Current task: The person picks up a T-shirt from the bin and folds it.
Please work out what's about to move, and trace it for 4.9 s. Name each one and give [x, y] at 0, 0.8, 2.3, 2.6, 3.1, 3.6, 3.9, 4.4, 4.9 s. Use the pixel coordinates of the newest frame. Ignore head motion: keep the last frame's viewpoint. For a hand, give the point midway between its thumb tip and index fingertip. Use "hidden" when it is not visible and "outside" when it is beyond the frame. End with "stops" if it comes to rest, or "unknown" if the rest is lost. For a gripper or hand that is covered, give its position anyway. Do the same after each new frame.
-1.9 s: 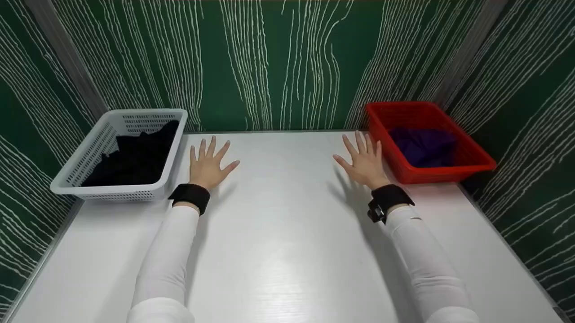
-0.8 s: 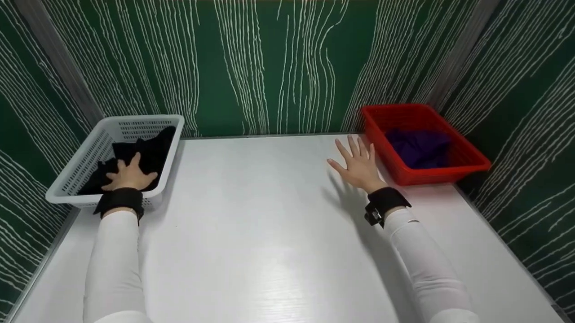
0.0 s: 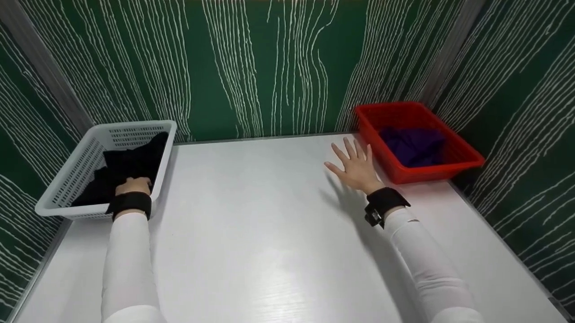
black T-shirt: [128, 170] [127, 159] [291, 217] [285, 218] [281, 216] [279, 209] [283, 205] [273, 220] [273, 218]
left hand: [160, 187] [126, 154] [294, 213] [277, 202] [263, 207] [243, 204] [222, 209] [224, 219] [257, 209]

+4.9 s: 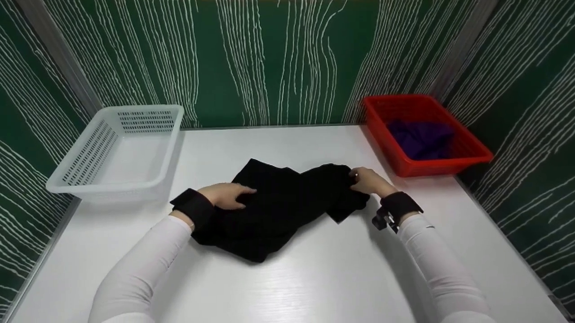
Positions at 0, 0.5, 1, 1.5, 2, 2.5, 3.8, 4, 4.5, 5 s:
black T-shirt: [277, 205] [283, 196] [272, 193] [273, 190] [275, 184] [276, 202] [290, 195] [299, 201] [310, 209] [310, 208]
left hand: [261, 195] [242, 187] [237, 185] [276, 231] [245, 198] [216, 205] [253, 213] [249, 204] [252, 182] [246, 176]
right hand: [363, 180] [382, 149] [372, 189] [360, 197] [386, 190] unknown

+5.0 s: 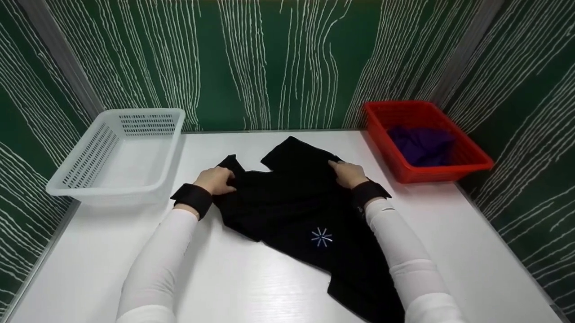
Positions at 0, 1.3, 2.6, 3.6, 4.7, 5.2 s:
left hand: [246, 180] [236, 208] [226, 195] [198, 183] [182, 174] [179, 144]
right hand: [345, 167] [361, 203] [365, 153] [400, 144] [403, 148] [419, 135]

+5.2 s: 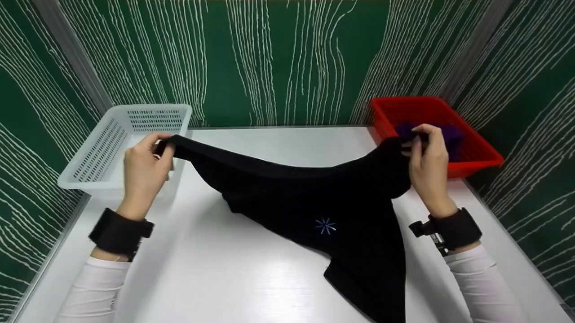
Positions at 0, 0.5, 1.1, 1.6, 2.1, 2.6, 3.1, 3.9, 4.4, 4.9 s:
black T-shirt: [323, 206] [311, 178] [312, 184] [312, 186] [312, 186] [311, 187] [306, 188] stops
left hand: [186, 138] [231, 100] [271, 192] [274, 194] [270, 188] [260, 179] unknown
right hand: [427, 131] [375, 83] [338, 180] [346, 184] [330, 204] [335, 206] stops

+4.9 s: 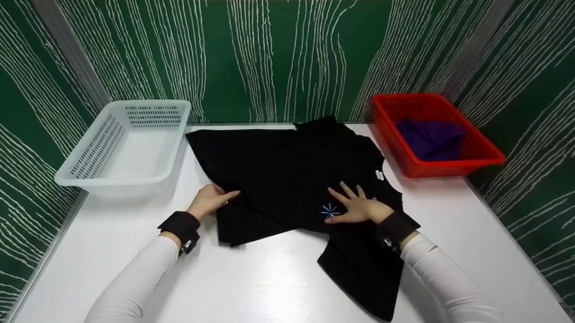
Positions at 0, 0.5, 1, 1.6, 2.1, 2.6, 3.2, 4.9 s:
black T-shirt: [304, 188] [304, 189] [299, 192] [291, 195] [293, 194] [298, 189] [295, 191] [292, 197]
left hand: [243, 196] [236, 197] [201, 209] [191, 210] [234, 205] [241, 192] [226, 229] [221, 215]

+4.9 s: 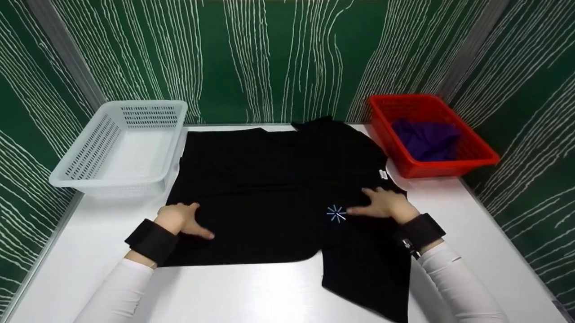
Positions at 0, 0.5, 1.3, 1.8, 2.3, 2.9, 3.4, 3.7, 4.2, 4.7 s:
black T-shirt: [289, 197] [289, 195] [287, 193] [288, 192] [286, 192] [285, 193] [286, 192] [286, 192] [286, 199] [283, 178]

